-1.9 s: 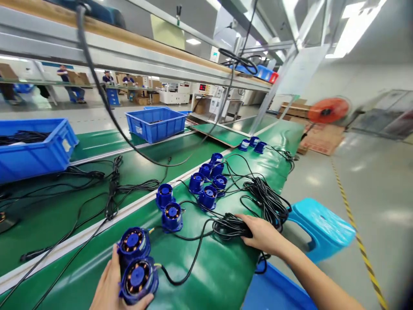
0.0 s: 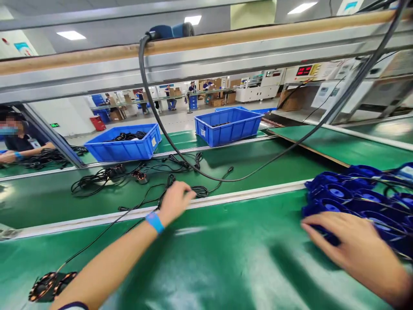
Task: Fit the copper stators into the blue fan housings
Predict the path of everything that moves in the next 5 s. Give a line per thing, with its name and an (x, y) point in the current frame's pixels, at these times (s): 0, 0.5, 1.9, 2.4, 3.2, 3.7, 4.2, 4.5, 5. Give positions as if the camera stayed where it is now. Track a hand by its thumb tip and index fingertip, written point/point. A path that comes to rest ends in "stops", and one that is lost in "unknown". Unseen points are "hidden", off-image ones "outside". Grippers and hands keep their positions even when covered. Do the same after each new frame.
pair of blue fan housings with cables: (332, 226) (329, 238) stops
pair of copper stators with cables: (53, 286) hidden (50, 290) (37, 301) (69, 283) (70, 278) (118, 285) (122, 288) (122, 288)
pair of copper stators with cables: (140, 177) (146, 179) hidden hidden (63, 251) (73, 244) (135, 241) (144, 238) (142, 240)
pair of copper stators with cables: (117, 171) (117, 171) (117, 171) (117, 171) (117, 171) (117, 171) (117, 171) (117, 171) (153, 163)
left hand: (194, 196)/(190, 192) (151, 184)/(149, 181) unknown
right hand: (291, 227)/(288, 225) (186, 201)/(188, 180) (212, 263)/(205, 238) (223, 198)/(219, 200) (182, 188)/(179, 184) (243, 303)/(212, 253) outside/(307, 254) (212, 230)/(211, 208) (151, 175)/(147, 166)

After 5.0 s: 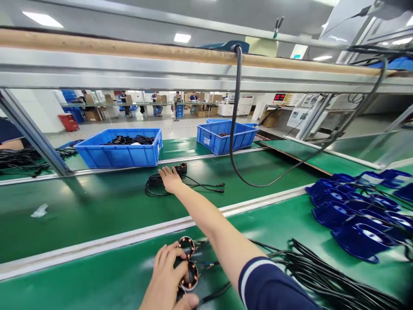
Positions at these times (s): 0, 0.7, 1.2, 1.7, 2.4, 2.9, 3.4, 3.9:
pair of copper stators with cables: (188, 260) (186, 252) (186, 263) (185, 270) (184, 282) stops
pair of copper stators with cables: (181, 170) (194, 172) (191, 168) (191, 169) (146, 248) (155, 245) (162, 244) (186, 237)
left hand: (198, 304)/(188, 284) (196, 287)/(188, 279) (195, 292)/(181, 290) unknown
right hand: (166, 183)/(161, 173) (275, 205)/(263, 187) (190, 176)/(190, 168) (193, 170)/(195, 167) (172, 247)/(162, 233) (272, 227)/(264, 215) (273, 233)/(276, 229) (310, 208)/(306, 199)

